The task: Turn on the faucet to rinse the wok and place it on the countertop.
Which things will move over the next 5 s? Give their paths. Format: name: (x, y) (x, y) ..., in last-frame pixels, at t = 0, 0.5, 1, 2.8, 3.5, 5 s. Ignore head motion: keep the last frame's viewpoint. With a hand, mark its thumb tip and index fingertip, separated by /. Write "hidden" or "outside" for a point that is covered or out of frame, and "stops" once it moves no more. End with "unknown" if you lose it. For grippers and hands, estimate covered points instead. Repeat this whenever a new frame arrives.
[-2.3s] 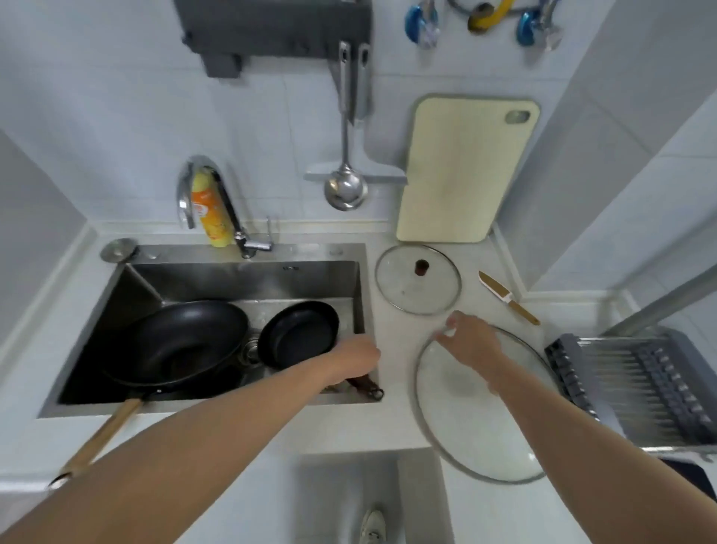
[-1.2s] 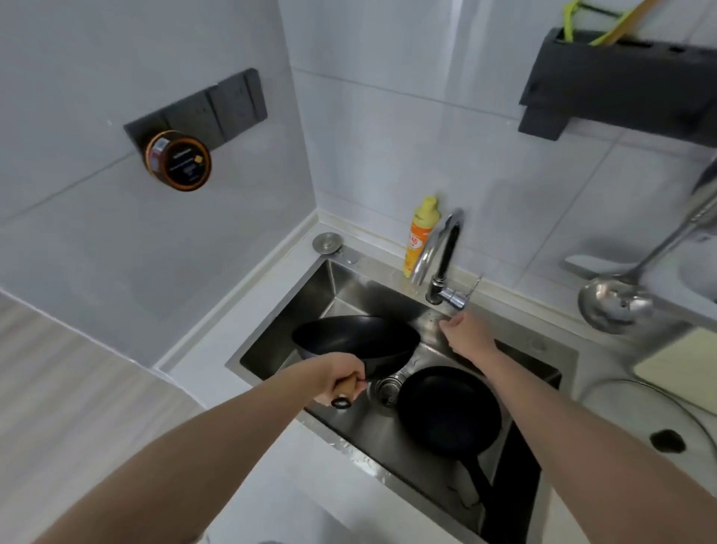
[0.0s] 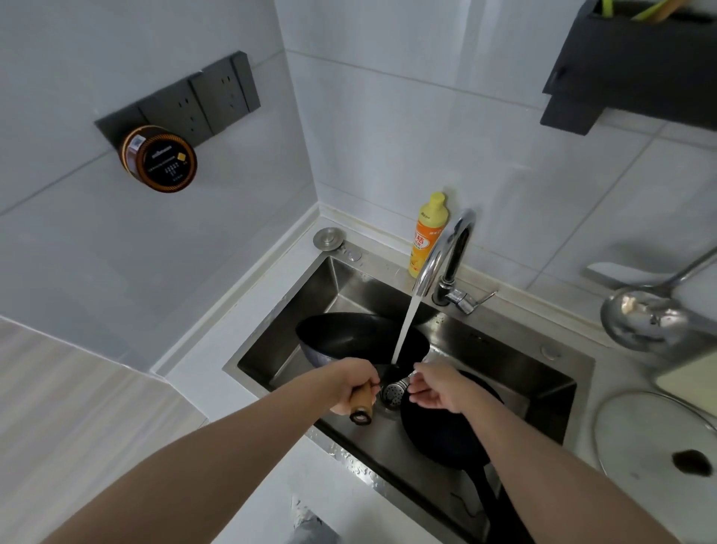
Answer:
large black wok with wooden handle: (361, 341) (338, 369) (312, 405) (310, 422) (310, 399) (316, 416)
left hand: (375, 388)/(376, 389) (362, 430)/(368, 431) (321, 461)/(318, 462) (329, 529)/(322, 529) (321, 490)/(331, 485) (331, 512)/(341, 501)
right hand: (416, 367)/(411, 384) (341, 410)/(333, 417) (324, 441)/(313, 449) (319, 465)/(314, 481) (313, 431)/(325, 427) (319, 447)/(322, 451)

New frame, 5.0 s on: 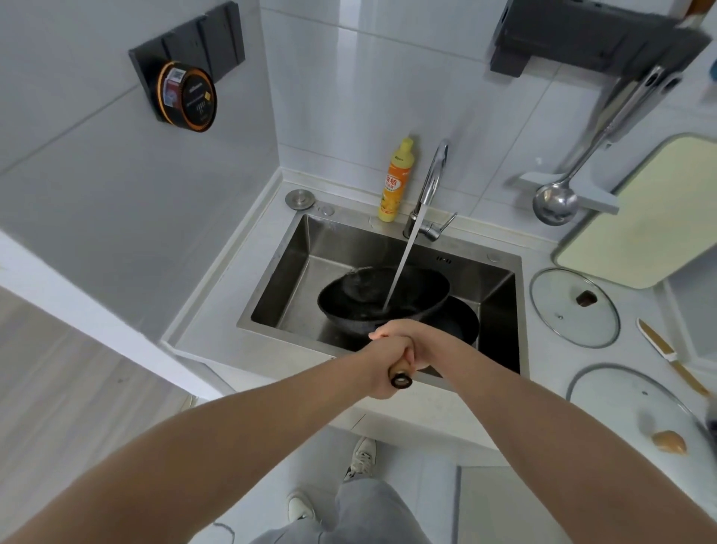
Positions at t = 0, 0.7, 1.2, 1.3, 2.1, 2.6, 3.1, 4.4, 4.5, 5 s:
large black wok with wooden handle: (383, 297) (381, 269) (387, 282) (385, 271) (385, 282) (374, 272) (376, 298) (392, 260) (391, 262) (373, 284)
left hand: (412, 361)/(414, 355) (405, 361)/(398, 347) (420, 375)/(413, 370) (423, 379)/(420, 378) (419, 369)/(412, 363) (409, 367)/(405, 363) (416, 332)/(424, 329) (394, 304)/(390, 307) (396, 307)/(390, 309) (407, 343)/(414, 337)
right hand: (372, 340)/(370, 348) (369, 325)/(383, 342) (373, 346)/(383, 353) (373, 341)/(386, 352) (370, 339)/(382, 349) (367, 329)/(382, 346) (388, 308)/(383, 320) (367, 290)/(367, 308) (368, 291)/(369, 309) (367, 323)/(361, 331)

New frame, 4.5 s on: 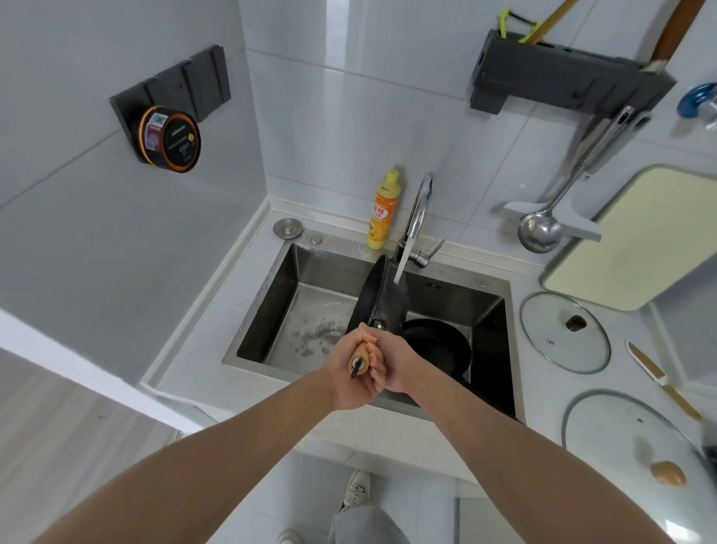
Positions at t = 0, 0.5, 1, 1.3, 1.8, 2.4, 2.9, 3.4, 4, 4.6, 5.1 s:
large black wok with wooden handle: (379, 298) (360, 322) (351, 313) (375, 315) (387, 312) (391, 303) (388, 319) (378, 335) (371, 328) (373, 326) (374, 314)
left hand: (384, 346)/(378, 350) (397, 384)/(404, 377) (375, 412)/(368, 415) (420, 383)/(414, 377) (443, 366)/(444, 362) (440, 356)/(436, 349) (429, 389)/(435, 388) (389, 425)/(396, 419) (392, 424)/(388, 417) (394, 418)/(386, 393) (406, 434)/(398, 421)
right hand: (356, 327)/(357, 346) (355, 362)/(350, 369) (354, 373)/(342, 375) (380, 356)/(378, 366) (401, 346)/(405, 360) (399, 344)/(400, 349) (391, 358)/(392, 373) (355, 382)/(351, 397) (347, 384)/(357, 399) (355, 378)/(369, 397) (354, 385)/(368, 402)

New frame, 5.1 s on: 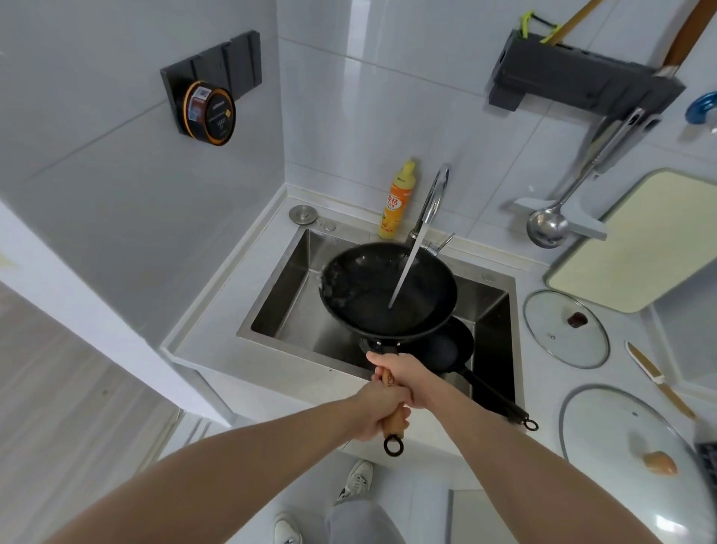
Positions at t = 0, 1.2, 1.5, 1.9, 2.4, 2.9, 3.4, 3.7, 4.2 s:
large black wok with wooden handle: (388, 292) (394, 286) (405, 296) (462, 292) (495, 303) (510, 319) (562, 370) (663, 513) outside
left hand: (414, 403)/(406, 392) (417, 387)/(412, 378) (441, 364)/(439, 359) (471, 356)/(467, 365) (448, 406)/(446, 407) (469, 433)/(467, 432) outside outside outside
right hand: (366, 358)/(378, 374) (374, 345)/(384, 359) (401, 341)/(402, 343) (443, 338)/(446, 335) (447, 359)/(441, 360) (463, 382)/(461, 384) (511, 490)/(522, 517) outside outside

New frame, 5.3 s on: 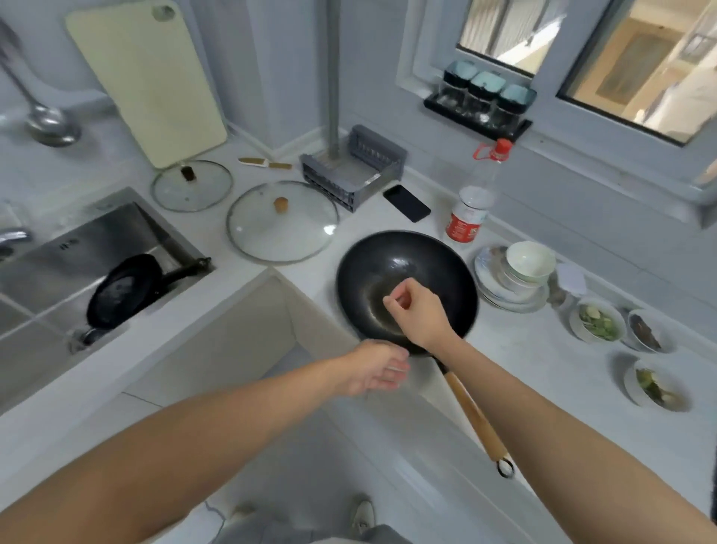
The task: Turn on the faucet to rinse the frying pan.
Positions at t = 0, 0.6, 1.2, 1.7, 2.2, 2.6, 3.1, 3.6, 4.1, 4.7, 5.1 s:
small black frying pan: (124, 290) (124, 290) (120, 291) (50, 311) outside outside (37, 313) outside (28, 318) outside (14, 314)
left hand: (404, 355)/(408, 355) (130, 273)/(138, 273) (138, 271)/(140, 269) (52, 263)/(80, 268) (60, 272)/(64, 271) (73, 276)/(74, 281) (58, 259)/(73, 265) (65, 273)/(73, 285) (62, 267)/(69, 270) (44, 266)/(52, 267) (53, 258)/(65, 271)
right hand: (386, 299)/(394, 302) (154, 261)/(162, 266) (150, 277)/(154, 278) (58, 269)/(54, 273) (57, 291)/(69, 288) (61, 292)/(81, 291) (65, 269)/(72, 270) (58, 284)/(73, 285) (64, 277)/(80, 277) (48, 274)/(57, 277) (60, 270)/(66, 272)

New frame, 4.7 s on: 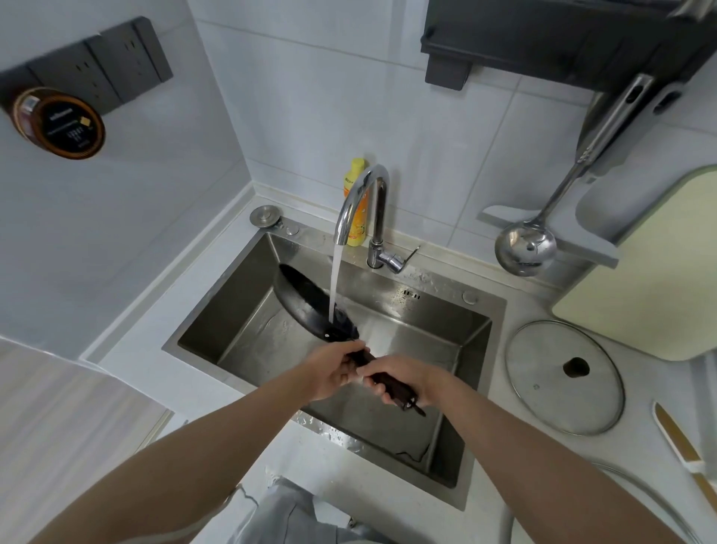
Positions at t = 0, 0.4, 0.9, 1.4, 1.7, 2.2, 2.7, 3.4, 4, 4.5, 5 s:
small black frying pan: (314, 304) (329, 314) (323, 340) (326, 324) (334, 343) (328, 324) (327, 323) (313, 298) (316, 312) (315, 320) (316, 305)
left hand: (366, 348)/(369, 352) (377, 348)/(372, 359) (373, 365)/(374, 374) (373, 356)/(377, 364) (382, 360)/(382, 372) (377, 358)/(375, 366) (367, 368)/(367, 377) (373, 370)/(366, 368) (377, 369)/(378, 371) (374, 357)/(371, 363) (377, 369)/(368, 365)
right hand: (355, 373)/(357, 378) (364, 379)/(366, 380) (361, 404)/(368, 400) (357, 383)/(364, 387) (367, 390)/(372, 393) (357, 389)/(362, 387) (349, 404)/(355, 404) (346, 402)/(352, 410) (362, 395)/(373, 402) (357, 390)/(365, 395) (355, 397)/(366, 401)

